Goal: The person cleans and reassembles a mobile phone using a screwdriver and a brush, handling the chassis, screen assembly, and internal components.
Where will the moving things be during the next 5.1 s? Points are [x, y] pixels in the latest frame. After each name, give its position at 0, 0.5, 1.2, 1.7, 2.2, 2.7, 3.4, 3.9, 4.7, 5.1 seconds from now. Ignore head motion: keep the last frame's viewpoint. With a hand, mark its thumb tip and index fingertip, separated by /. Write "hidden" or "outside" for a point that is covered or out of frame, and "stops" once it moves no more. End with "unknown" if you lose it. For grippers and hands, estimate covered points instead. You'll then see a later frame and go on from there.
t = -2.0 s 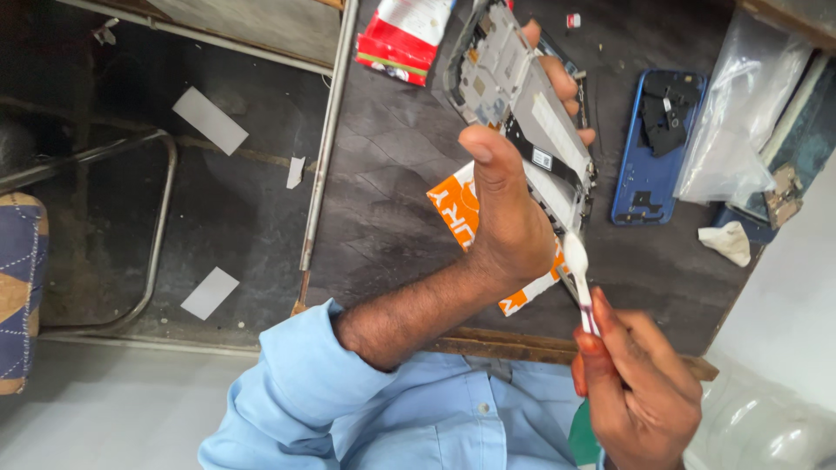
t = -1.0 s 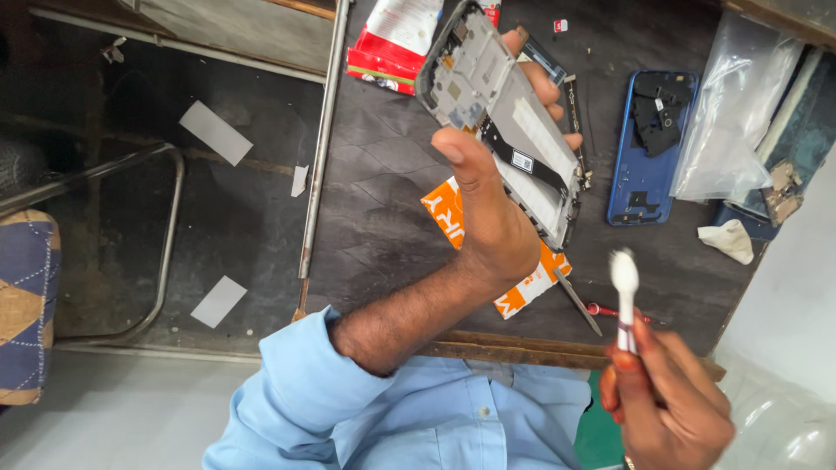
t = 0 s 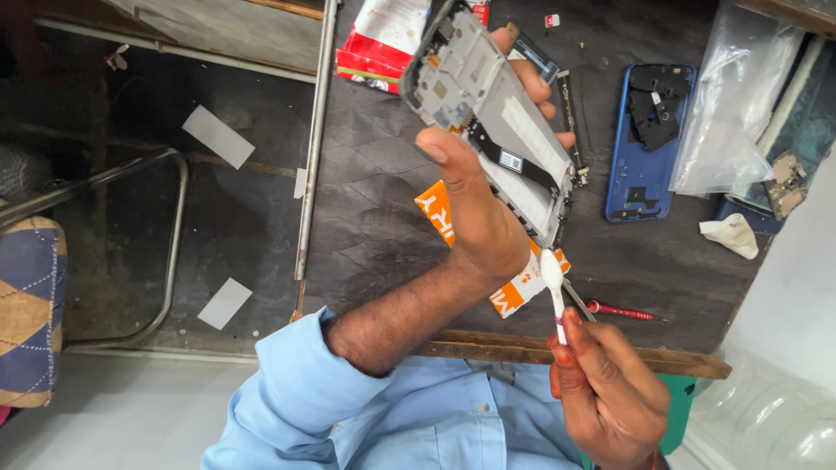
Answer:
grey phone chassis with screen and flex cable: [492, 120] [486, 120] [490, 119] [556, 112] [578, 119] [577, 119] [601, 133] [678, 171] [571, 232] outside
white and purple toothbrush: [562, 329] [560, 322] [549, 310] [645, 313] [650, 293] [680, 285] [636, 299] [619, 322] [536, 347] [536, 347]
left hand: [422, 156]/[504, 63] [424, 151]/[495, 55] [416, 131]/[506, 58] [437, 99]/[592, 53] [479, 127]/[609, 70] [480, 122]/[610, 71] [525, 145]/[644, 82] [604, 207]/[697, 179] [434, 163]/[622, 152] [585, 366]/[784, 264]
right hand: [558, 344]/[567, 311] [562, 335]/[565, 301] [555, 319]/[557, 286] [605, 318]/[617, 286] [601, 319]/[603, 286] [622, 313]/[628, 274] [589, 321]/[598, 291] [579, 342]/[590, 305] [524, 345]/[538, 319] [641, 362]/[677, 315]

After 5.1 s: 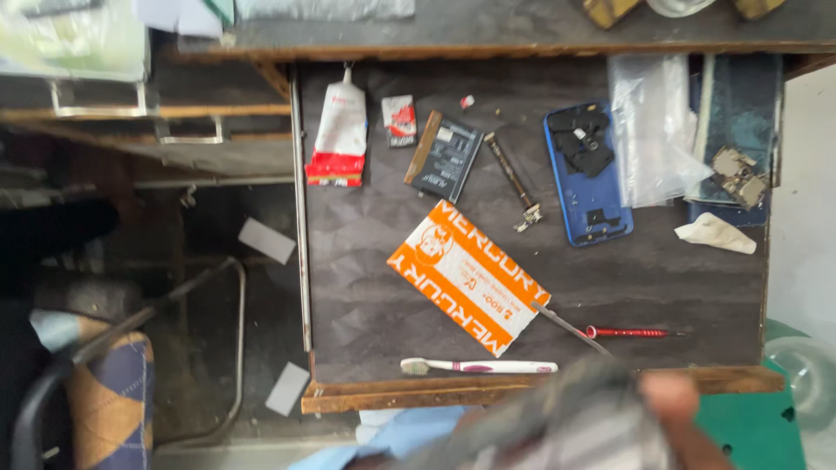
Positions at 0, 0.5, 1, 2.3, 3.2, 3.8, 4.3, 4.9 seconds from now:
grey phone chassis with screen and flex cable: [549, 431] outside [538, 277] [548, 273] [552, 251] [508, 256] [474, 275] [503, 225]
left hand: [372, 366]/[604, 274] [356, 448]/[617, 309] [385, 340]/[596, 222] [427, 298]/[554, 252] [423, 297]/[454, 284] [449, 302]/[452, 280] [424, 304]/[426, 290] [442, 272]/[446, 256]
right hand: [607, 380]/[632, 330] [624, 391]/[673, 324] [555, 397]/[650, 347] [560, 361]/[607, 308] [513, 295]/[522, 287] [495, 283]/[502, 266] [452, 304]/[465, 287] [487, 262]/[485, 243]

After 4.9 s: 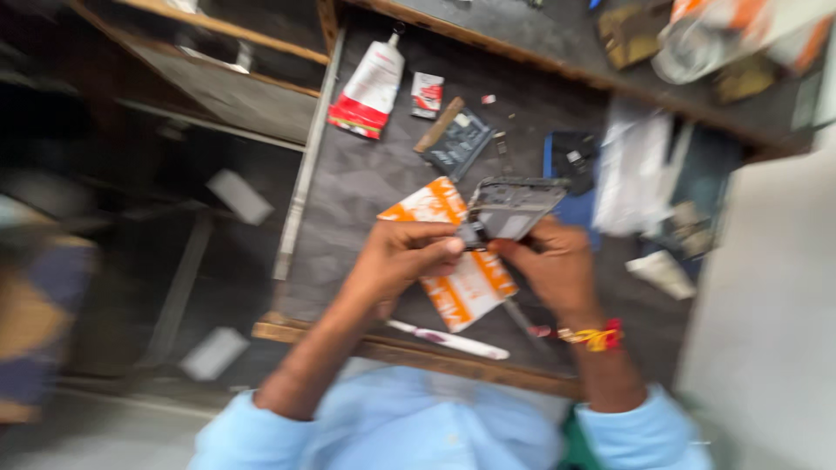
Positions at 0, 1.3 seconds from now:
grey phone chassis with screen and flex cable: [512, 211] [497, 225]
left hand: [455, 245]/[461, 236] [465, 255]/[475, 248]
right hand: [496, 243]/[496, 226] [522, 262]/[527, 231]

